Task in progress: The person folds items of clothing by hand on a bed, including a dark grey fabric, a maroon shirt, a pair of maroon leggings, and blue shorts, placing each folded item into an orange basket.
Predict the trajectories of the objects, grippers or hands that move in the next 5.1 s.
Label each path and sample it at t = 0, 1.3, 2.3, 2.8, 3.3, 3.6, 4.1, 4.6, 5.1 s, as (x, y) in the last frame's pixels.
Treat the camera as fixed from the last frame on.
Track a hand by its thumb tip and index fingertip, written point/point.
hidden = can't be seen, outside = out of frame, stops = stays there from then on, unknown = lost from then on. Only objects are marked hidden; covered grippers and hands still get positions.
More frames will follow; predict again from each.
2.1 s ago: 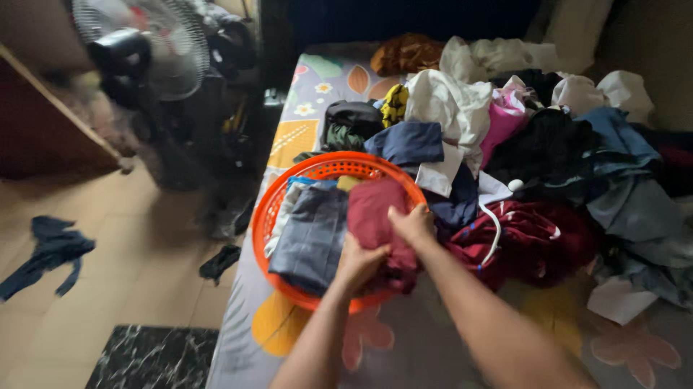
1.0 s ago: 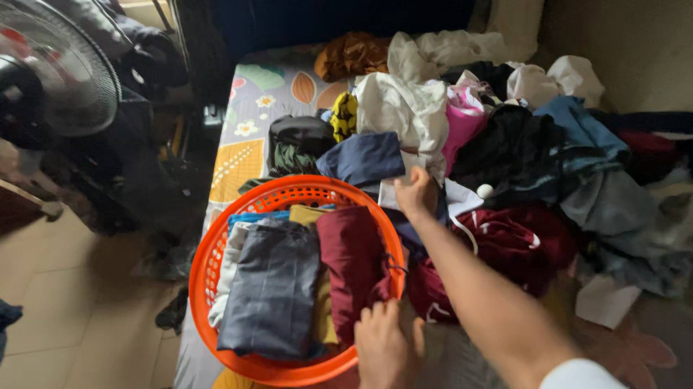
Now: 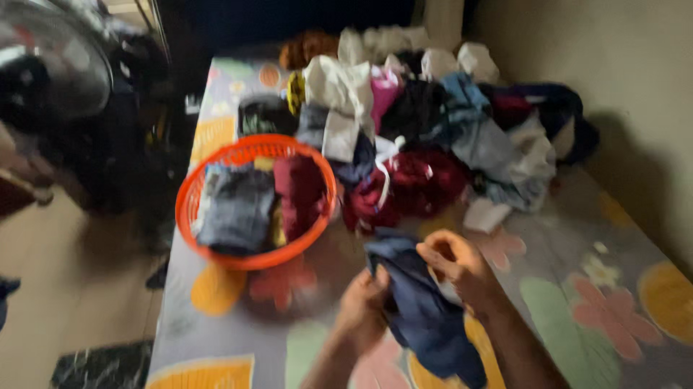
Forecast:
blue shorts with black trim: (422, 308) outside outside outside outside outside outside outside outside
left hand: (392, 273)/(399, 269) (383, 306)/(380, 299) outside outside outside outside outside outside outside
right hand: (438, 256)/(439, 264) (563, 296)/(554, 299) outside (470, 388)/(454, 377) outside outside outside (506, 360)/(489, 357) (517, 380)/(505, 378)

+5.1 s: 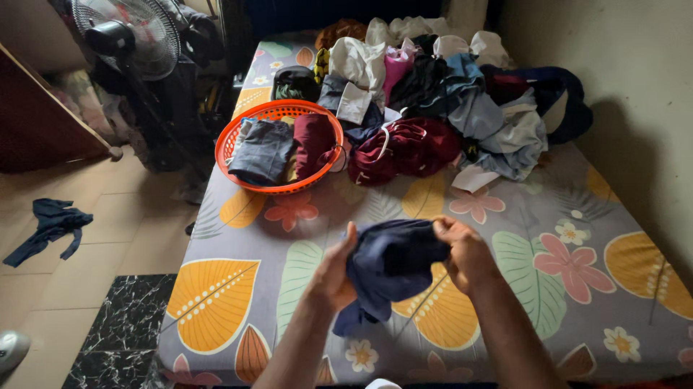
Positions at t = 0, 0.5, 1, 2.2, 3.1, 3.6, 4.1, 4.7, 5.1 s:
blue shorts with black trim: (390, 265) (385, 268) (402, 242) (386, 248) (378, 274) (368, 268) (385, 230) (364, 274) (437, 249)
left hand: (351, 228)/(384, 235) (363, 240)/(387, 238) (367, 259)/(361, 248) (347, 227)/(366, 224) (336, 239)/(354, 231) (331, 229)/(348, 229) (301, 200)/(306, 200) (381, 217)/(365, 220) (351, 190)/(359, 178)
right hand: (435, 230)/(427, 230) (428, 225)/(425, 217) (446, 196)/(446, 191) (420, 214)/(416, 222) (397, 232)/(397, 217) (420, 232)/(408, 213) (512, 179)/(505, 178) (404, 218)/(402, 209) (508, 203)/(525, 207)

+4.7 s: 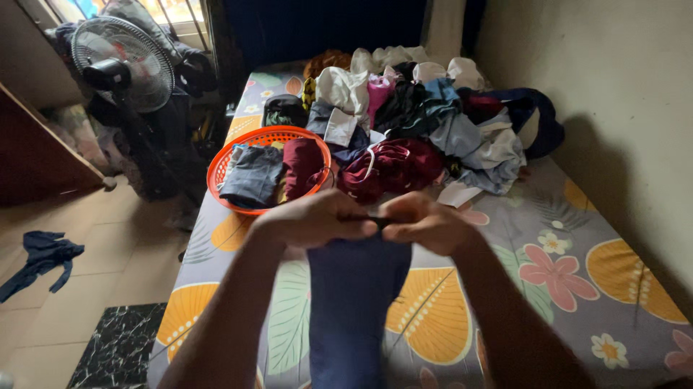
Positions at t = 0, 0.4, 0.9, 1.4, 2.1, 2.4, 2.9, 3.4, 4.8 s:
blue shorts with black trim: (355, 290) (426, 262) (506, 237) (565, 206) (418, 264) (418, 277) (422, 277) (430, 259) (410, 260)
left hand: (369, 233)/(354, 236) (340, 207)/(348, 196) (408, 189)/(411, 179) (473, 162)/(468, 142) (319, 269)/(322, 267) (356, 334)/(352, 347) (376, 353)/(365, 353) (368, 292)/(367, 297) (338, 274)/(329, 278)
right hand: (392, 233)/(390, 225) (491, 216)/(508, 220) (625, 222)/(616, 217) (673, 173)/(676, 155) (372, 350)/(369, 331) (478, 318)/(488, 332) (512, 314)/(527, 324) (515, 229)/(509, 225) (405, 256)/(410, 241)

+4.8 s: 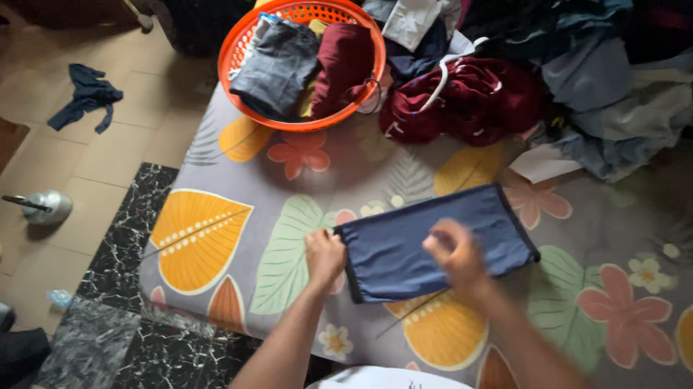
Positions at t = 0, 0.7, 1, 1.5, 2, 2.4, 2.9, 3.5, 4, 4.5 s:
blue shorts with black trim: (433, 243) (330, 272) (312, 296) (313, 293) (322, 283) (295, 302) (318, 281) (293, 102) (290, 68) (290, 81)
left hand: (340, 234)/(330, 234) (261, 271)/(264, 252) (302, 272)/(298, 266) (310, 272)/(313, 247) (280, 285)/(254, 276) (263, 273)/(264, 277) (317, 268)/(302, 277) (274, 69)/(289, 64) (287, 99)/(261, 76) (351, 164)/(352, 154)
right hand: (427, 244)/(441, 224) (292, 351)/(291, 319) (342, 304)/(352, 292) (322, 287)/(325, 263) (298, 364)/(294, 319) (313, 324)/(311, 313) (325, 287)/(342, 272) (298, 101)/(307, 95) (335, 85)/(345, 85) (438, 67)/(437, 73)

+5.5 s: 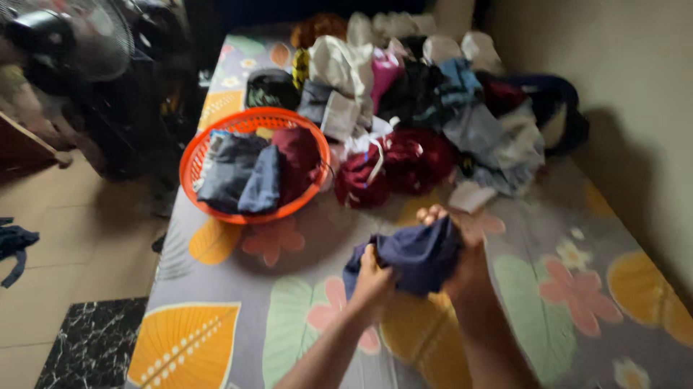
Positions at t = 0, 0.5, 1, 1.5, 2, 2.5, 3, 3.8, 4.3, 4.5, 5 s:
dark navy shorts: (409, 259) (448, 292) (386, 331) (398, 348) (395, 347) (412, 353) (402, 339) (413, 373) (395, 367) (396, 348) (385, 333)
left hand: (401, 262)/(388, 239) (358, 234)/(374, 235) (346, 325)/(350, 313) (365, 342)/(372, 336) (317, 299)/(341, 298) (382, 342)/(369, 318) (366, 328)/(371, 314) (359, 307)/(387, 331) (361, 327)/(391, 349) (348, 318)/(378, 328) (358, 327)/(371, 345)
right hand: (451, 211)/(444, 219) (602, 378)/outside (423, 313)/(421, 317) (395, 328)/(385, 333) (448, 333)/(457, 336) (468, 308)/(447, 312) (454, 320)/(431, 317) (440, 328)/(436, 320) (438, 327)/(416, 309) (493, 312)/(470, 294) (479, 302)/(467, 289)

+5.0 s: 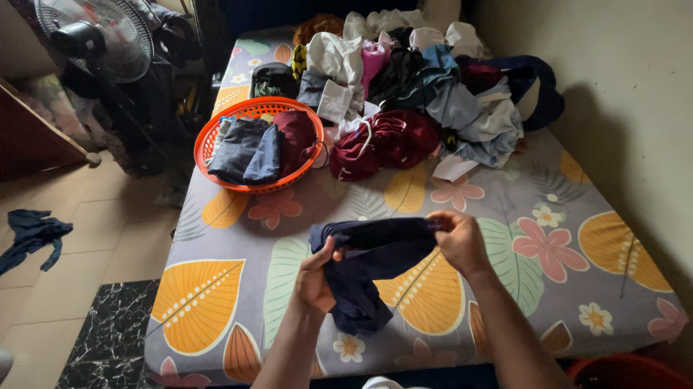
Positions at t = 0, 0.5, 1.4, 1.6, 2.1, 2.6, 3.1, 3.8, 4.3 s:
dark navy shorts: (363, 265) (366, 266) (376, 271) (365, 272) (379, 272) (366, 276) (376, 274) (385, 244) (381, 266)
left hand: (331, 239)/(341, 251) (372, 229)/(373, 229) (343, 220)/(364, 221) (343, 224)/(372, 224) (347, 246)/(364, 255) (345, 253)/(347, 245) (338, 240)/(357, 235) (279, 195)/(289, 195) (370, 204)/(382, 200)
right hand: (437, 231)/(427, 222) (393, 232)/(391, 215) (438, 229)/(444, 220) (385, 251)/(372, 246) (412, 203)/(403, 211) (402, 203)/(381, 223) (401, 221)/(394, 227) (563, 164)/(544, 165) (406, 209)/(396, 191)

